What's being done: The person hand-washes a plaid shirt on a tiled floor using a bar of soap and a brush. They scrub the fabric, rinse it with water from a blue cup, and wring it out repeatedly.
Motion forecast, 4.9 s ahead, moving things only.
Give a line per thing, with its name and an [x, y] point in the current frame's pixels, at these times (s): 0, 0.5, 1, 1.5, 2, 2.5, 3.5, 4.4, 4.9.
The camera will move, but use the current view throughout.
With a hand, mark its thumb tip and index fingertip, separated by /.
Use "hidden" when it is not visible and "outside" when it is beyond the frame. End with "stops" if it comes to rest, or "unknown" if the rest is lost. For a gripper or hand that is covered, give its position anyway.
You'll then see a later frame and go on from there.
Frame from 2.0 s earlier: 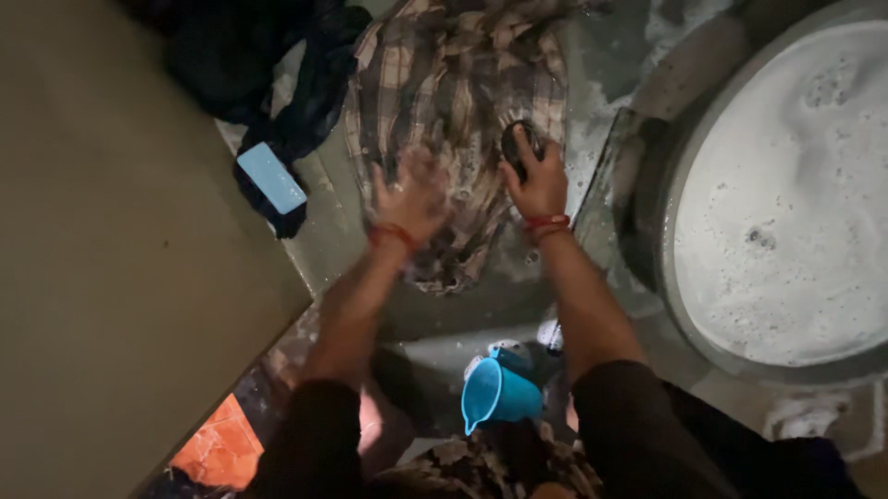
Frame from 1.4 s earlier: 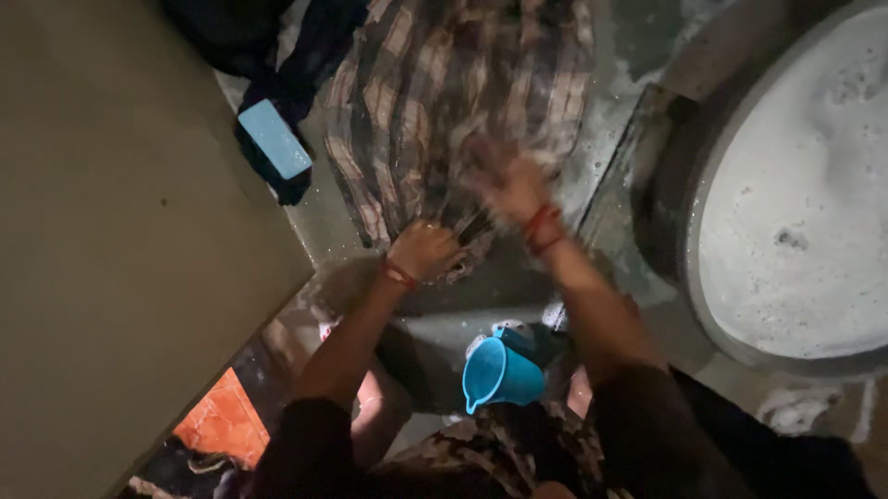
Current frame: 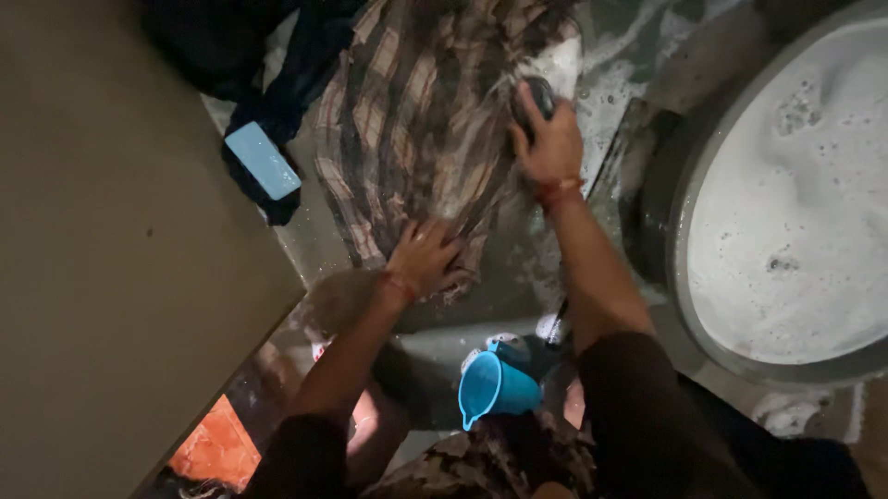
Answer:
brown plaid shirt: [437, 125] [432, 118] [446, 106] [435, 107] [437, 115] [498, 132] [527, 126] [513, 115] [522, 99]
dark scrub brush: [533, 104] [503, 143] [534, 126] [459, 163] [526, 69] [592, 35] [528, 130] [575, 76] [405, 185]
left hand: [469, 268]/[465, 240] [389, 242]/[394, 226] [474, 210]/[469, 200] [432, 256]/[427, 252] [443, 264]/[442, 249] [452, 230]/[448, 199] [374, 254]/[368, 251] [436, 233]/[429, 197] [412, 251]/[408, 224]
right hand: [515, 130]/[521, 88] [490, 162]/[499, 150] [506, 141]/[512, 108] [479, 131]/[495, 91] [491, 90]/[500, 50] [555, 65]/[571, 16] [485, 173]/[479, 144] [554, 91]/[572, 50] [423, 190]/[412, 175]

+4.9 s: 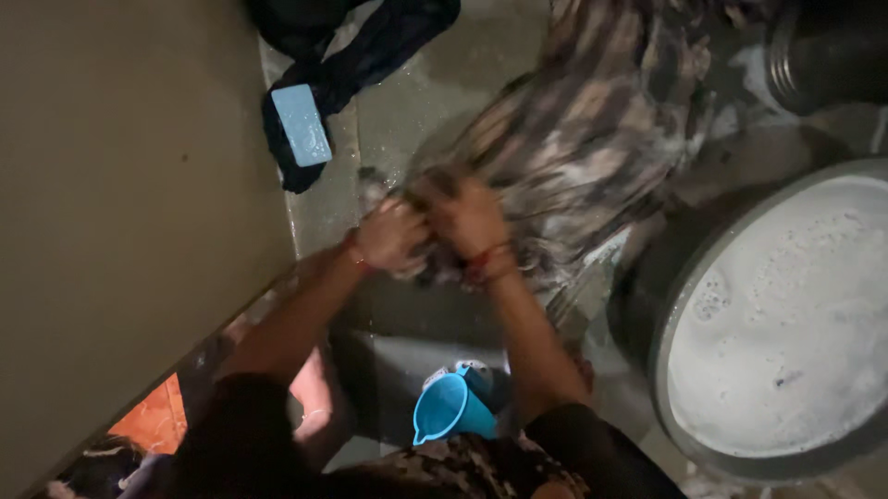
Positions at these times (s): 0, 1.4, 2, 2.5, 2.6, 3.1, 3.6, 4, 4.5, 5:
brown plaid shirt: [569, 146] [543, 155] [557, 133] [547, 135] [522, 110] [503, 117] [484, 123] [486, 117] [481, 118] [481, 109]
dark scrub brush: [438, 190] [562, 192] [504, 188] [585, 139] [588, 156] [643, 88] [630, 120] [605, 129] [552, 114] [475, 89]
left hand: [423, 254]/[427, 227] [380, 269]/[381, 241] [447, 284]/[451, 262] [498, 195]/[517, 157] [473, 110]/[483, 64] [501, 222]/[517, 210] [441, 275]/[426, 270] [437, 267]/[425, 263] [442, 266]/[431, 263] [503, 297]/[504, 278]
right hand: [454, 200]/[448, 183] [530, 187]/[535, 181] [499, 202]/[500, 167] [564, 154]/[580, 118] [570, 170]/[583, 133] [614, 101]/[639, 66] [592, 124]/[618, 95] [560, 148]/[566, 123] [515, 150]/[518, 113] [464, 121]/[463, 75]

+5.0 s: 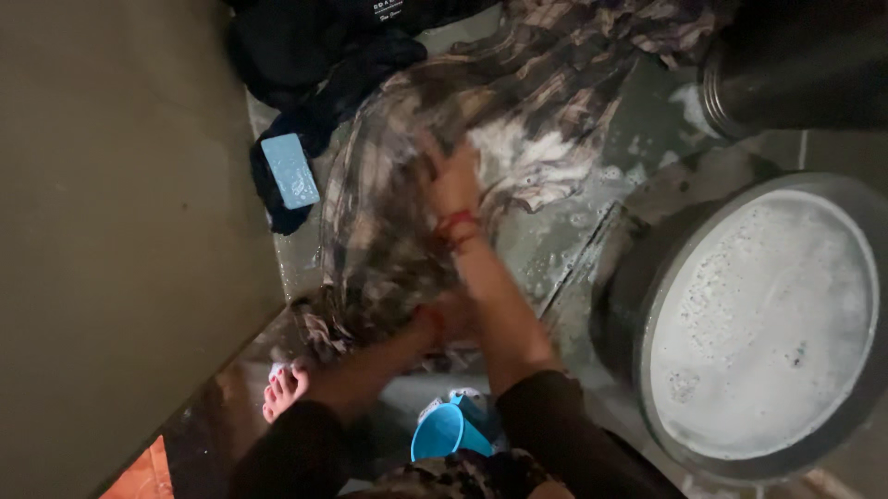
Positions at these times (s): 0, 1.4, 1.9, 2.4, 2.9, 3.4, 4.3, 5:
brown plaid shirt: [451, 159] [507, 180] [506, 188] [512, 197] [515, 208] [480, 174] [449, 166] [449, 173]
dark scrub brush: [444, 143] [376, 213] [391, 242] [396, 232] [594, 201] [595, 192] [546, 182] [475, 226]
left hand: [489, 330]/[488, 312] [385, 283]/[375, 275] [386, 285]/[376, 277] [384, 286]/[377, 271] [467, 234]/[466, 217] [484, 223]/[476, 185] [479, 215]/[469, 204] [444, 287]/[431, 286]
right hand: [436, 171]/[432, 132] [403, 223]/[393, 193] [411, 240]/[412, 212] [434, 228]/[427, 200] [569, 206]/[595, 180] [575, 197]/[601, 168] [528, 192]/[540, 147] [500, 184]/[504, 168]

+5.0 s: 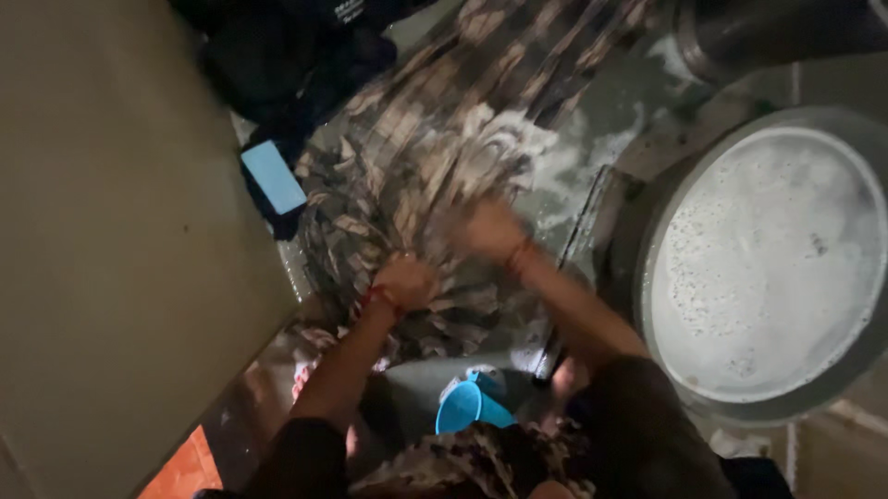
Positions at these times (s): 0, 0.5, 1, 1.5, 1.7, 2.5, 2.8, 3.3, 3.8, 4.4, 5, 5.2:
brown plaid shirt: [430, 173] [435, 185] [433, 175] [424, 180] [428, 184] [481, 216] [472, 223] [460, 213] [455, 215] [444, 219] [458, 206] [456, 205]
dark scrub brush: [461, 222] [532, 150] [464, 203] [482, 152] [443, 204] [561, 183] [543, 203] [553, 146] [542, 141] [479, 136] [431, 210] [475, 217]
left hand: [439, 286]/[426, 287] [435, 284]/[425, 284] [434, 285]/[429, 279] [436, 288]/[427, 289] [436, 287]/[427, 288] [481, 281]/[481, 249] [440, 242]/[436, 226] [381, 262]/[373, 263] [378, 265]/[372, 267] [374, 267]/[368, 267] stops
right hand: [480, 177]/[482, 161] [497, 173]/[506, 140] [475, 170]/[481, 159] [460, 151]/[465, 120] [453, 158]/[456, 121] [537, 183]/[562, 150] [517, 180]/[531, 152] [522, 154]/[543, 122] [510, 150]/[521, 131] [457, 144]/[463, 124] [437, 205]/[456, 187] [460, 239]/[459, 210]

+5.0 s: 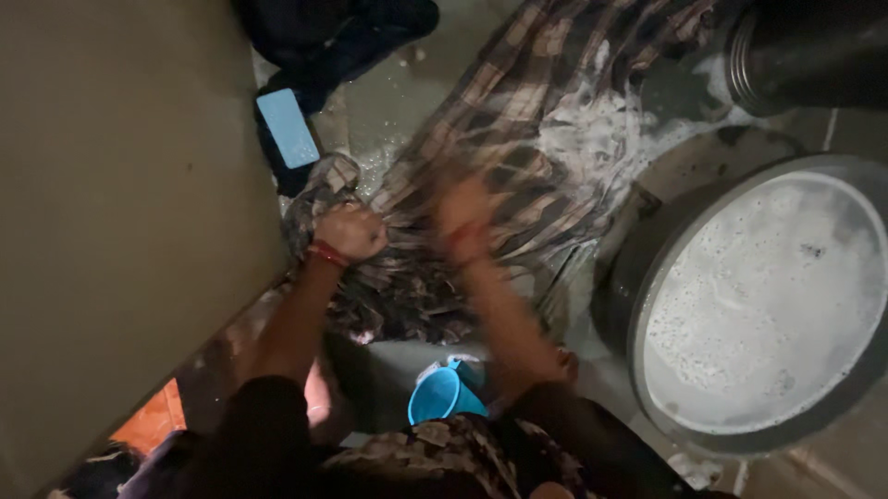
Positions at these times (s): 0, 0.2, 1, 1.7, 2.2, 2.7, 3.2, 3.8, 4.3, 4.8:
brown plaid shirt: [479, 180] [476, 178] [473, 183] [457, 185] [448, 176] [447, 187] [435, 182] [432, 180] [438, 179] [457, 172]
dark scrub brush: [451, 180] [494, 194] [528, 218] [558, 193] [572, 187] [580, 126] [526, 149] [495, 127] [575, 146] [569, 187]
left hand: [379, 227]/[371, 227] [378, 228]/[372, 224] [414, 212]/[403, 215] [463, 129]/[459, 81] [452, 281]/[463, 262] [418, 272]/[412, 268] [416, 268]/[407, 264] [422, 265]/[419, 258] [417, 270]/[407, 267] [463, 176]/[441, 140]
right hand: [458, 176]/[480, 161] [475, 215]/[479, 184] [507, 223]/[523, 196] [536, 197]/[565, 168] [546, 191]/[572, 159] [545, 128]/[554, 122] [502, 162]/[511, 138] [472, 152]/[461, 124] [545, 156]/[554, 135] [545, 192]/[567, 166]

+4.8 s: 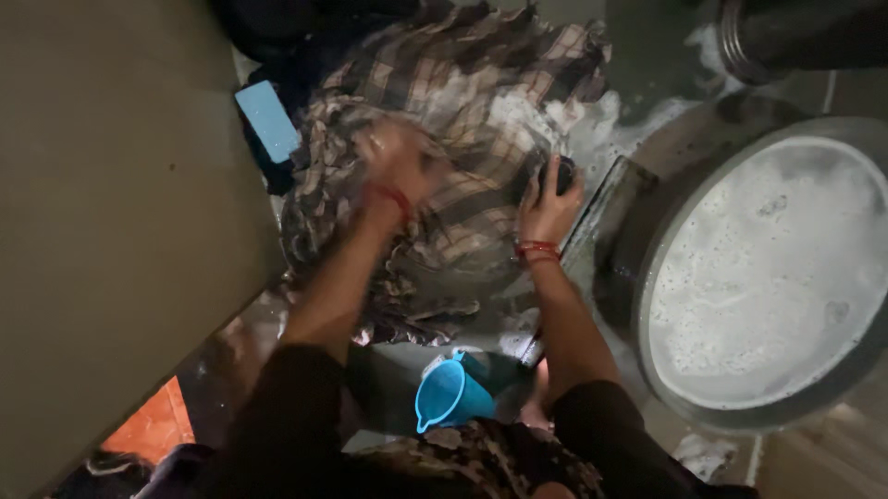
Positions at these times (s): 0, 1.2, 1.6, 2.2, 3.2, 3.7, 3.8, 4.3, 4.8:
brown plaid shirt: [437, 166] [394, 183] [391, 182] [394, 192] [389, 190] [396, 195] [404, 189] [408, 229] [400, 216]
dark scrub brush: [555, 177] [594, 100] [595, 116] [586, 119] [449, 96] [495, 102] [554, 144] [434, 168] [595, 133]
left hand: [443, 171]/[419, 133] [394, 264]/[392, 252] [391, 267]/[390, 258] [391, 260]/[386, 256] [388, 258]/[385, 249] [397, 261]/[396, 238] [414, 253]/[413, 219] [380, 233]/[379, 209] [461, 188]/[458, 160]
right hand: [531, 183]/[553, 155] [566, 112]/[585, 81] [544, 132]/[567, 121] [568, 114]/[589, 101] [425, 115]/[429, 93] [473, 126]/[485, 84] [529, 153]/[551, 116] [444, 181]/[445, 148] [572, 138]/[597, 107]

